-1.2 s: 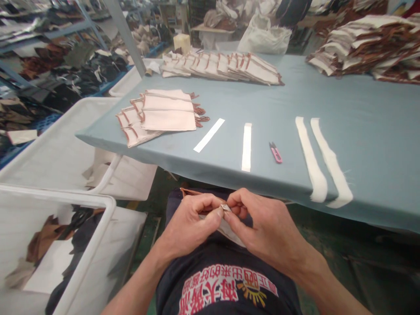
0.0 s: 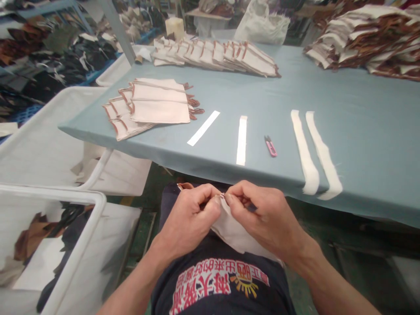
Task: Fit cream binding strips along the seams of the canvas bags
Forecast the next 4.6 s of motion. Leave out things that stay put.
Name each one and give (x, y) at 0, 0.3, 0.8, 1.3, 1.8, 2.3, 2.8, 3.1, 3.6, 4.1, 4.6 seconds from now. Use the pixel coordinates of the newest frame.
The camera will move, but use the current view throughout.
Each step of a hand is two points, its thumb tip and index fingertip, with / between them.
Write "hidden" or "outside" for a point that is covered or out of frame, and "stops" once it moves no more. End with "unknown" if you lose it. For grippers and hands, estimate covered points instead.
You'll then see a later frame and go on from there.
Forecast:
cream canvas bag with brown trim: (231, 227) (234, 232) (235, 232) (243, 234) (251, 224) (244, 221) (239, 223) (242, 216) (230, 204) (238, 204) (233, 206)
pink thread snips: (270, 146) (270, 146) (270, 146) (270, 146) (270, 146) (270, 146) (270, 146) (270, 146) (266, 139) (261, 174) (248, 184)
left hand: (218, 199)/(221, 215) (220, 201)/(224, 218) (227, 206)/(230, 225) (235, 209)/(230, 220) (245, 203)/(244, 210) (239, 201)/(238, 210) (232, 198)/(234, 210) (233, 188)/(231, 202) (222, 166)/(219, 182) (224, 172)/(221, 183) (224, 177)/(223, 187)
right hand: (233, 195)/(229, 206) (233, 201)/(230, 207) (237, 196)/(242, 207) (234, 193)/(245, 202) (244, 203)/(251, 204) (241, 196)/(243, 202) (232, 195)/(237, 199) (255, 167)/(257, 175) (264, 141)/(267, 147) (257, 177)/(259, 191) (238, 185)/(238, 192)

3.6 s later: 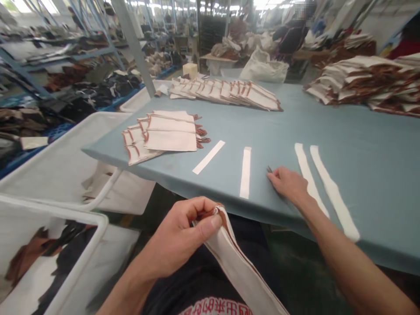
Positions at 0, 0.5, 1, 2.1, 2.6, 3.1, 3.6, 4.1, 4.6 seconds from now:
cream canvas bag with brown trim: (231, 258) (239, 258) (234, 258) (237, 267) (238, 267) (234, 272) (230, 295) stops
pink thread snips: (271, 172) (263, 226) (250, 234) (250, 240) (248, 239) (244, 242) (242, 243) stops
left hand: (225, 215)/(221, 228) (227, 219)/(223, 229) (226, 223)/(226, 232) (224, 227)/(222, 235) (225, 229)/(223, 238) (220, 232)/(220, 244) (213, 239)/(211, 253) (215, 238)/(210, 251) (217, 239)/(207, 252)
right hand: (270, 174)/(273, 180) (259, 230)/(262, 244) (240, 234)/(241, 240) (239, 234)/(238, 241) (239, 234)/(238, 240) (237, 234)/(235, 240) (235, 236)/(229, 245) (236, 236)/(229, 241) (233, 235)/(226, 241)

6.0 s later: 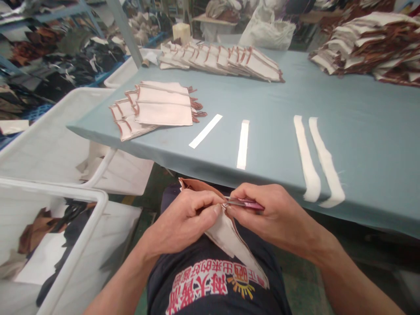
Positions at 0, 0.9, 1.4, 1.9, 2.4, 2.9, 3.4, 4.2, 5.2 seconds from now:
cream canvas bag with brown trim: (224, 232) (220, 243) (222, 239) (220, 233) (228, 212) (225, 211) (211, 214) (199, 215) (215, 238)
pink thread snips: (244, 203) (238, 201) (237, 205) (233, 201) (272, 149) (276, 148) stops
left hand: (221, 205)/(225, 222) (229, 218)/(209, 232) (214, 217)/(211, 232) (214, 205)/(215, 223) (228, 190)/(220, 206) (216, 184)/(213, 199) (211, 192)/(213, 203) (192, 189)/(194, 206) (209, 206)/(204, 225)
right hand: (230, 207)/(235, 214) (226, 208)/(248, 216) (221, 207)/(234, 220) (221, 203)/(232, 213) (273, 148)/(269, 151) (253, 153)/(254, 154) (216, 200)/(218, 202) (208, 212)/(207, 203) (211, 211)/(221, 209)

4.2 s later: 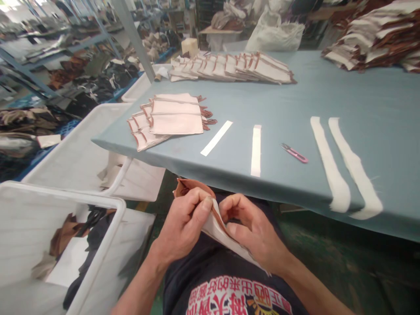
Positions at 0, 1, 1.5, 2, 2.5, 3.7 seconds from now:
cream canvas bag with brown trim: (218, 227) (238, 255) (229, 220) (237, 196) (241, 196) (253, 209)
left hand: (210, 200)/(212, 217) (229, 221)/(225, 240) (232, 194)/(225, 212) (237, 183)/(235, 195) (239, 180)/(239, 191) (254, 177)/(255, 184)
right hand: (227, 224)/(225, 215) (233, 227)/(241, 223) (255, 172)/(257, 165) (255, 169)/(257, 159) (255, 175)/(256, 161) (263, 165)/(260, 169)

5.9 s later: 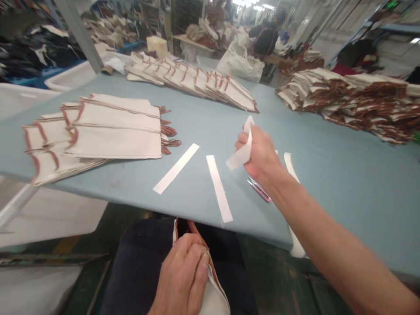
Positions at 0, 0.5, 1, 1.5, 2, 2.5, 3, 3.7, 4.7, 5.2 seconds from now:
cream canvas bag with brown trim: (211, 289) outside outside hidden outside outside outside outside outside outside
short cream binding strip: (244, 151) (225, 263) outside outside outside outside hidden outside outside outside
left hand: (200, 257)/(208, 266) outside/(217, 251) outside outside outside outside outside outside outside outside
right hand: (241, 118)/(248, 138) (226, 199)/(247, 223) unknown

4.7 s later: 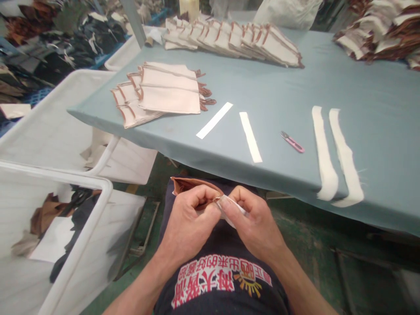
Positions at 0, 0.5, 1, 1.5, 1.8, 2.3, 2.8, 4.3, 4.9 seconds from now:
cream canvas bag with brown trim: (213, 203) (222, 227) (213, 224) (216, 223) (215, 234) (219, 242) (223, 251) (227, 243) (229, 247)
short cream binding strip: (231, 208) (237, 210) (238, 245) (239, 248) (235, 255) (224, 251) (220, 248) (235, 236) (237, 226)
left hand: (216, 205)/(223, 211) (229, 204)/(230, 209) (223, 210)/(220, 221) (218, 212)/(216, 227) (211, 218)/(211, 234) (209, 221)/(208, 235) (212, 222)/(205, 237) (225, 219)/(228, 231) (216, 205)/(228, 206)
right hand: (222, 198)/(233, 215) (225, 200)/(236, 216) (237, 202)/(231, 200) (231, 212)/(222, 215) (222, 214)/(220, 224) (219, 217)/(215, 221) (221, 219)/(226, 230) (238, 212)/(233, 220) (233, 201)/(232, 211)

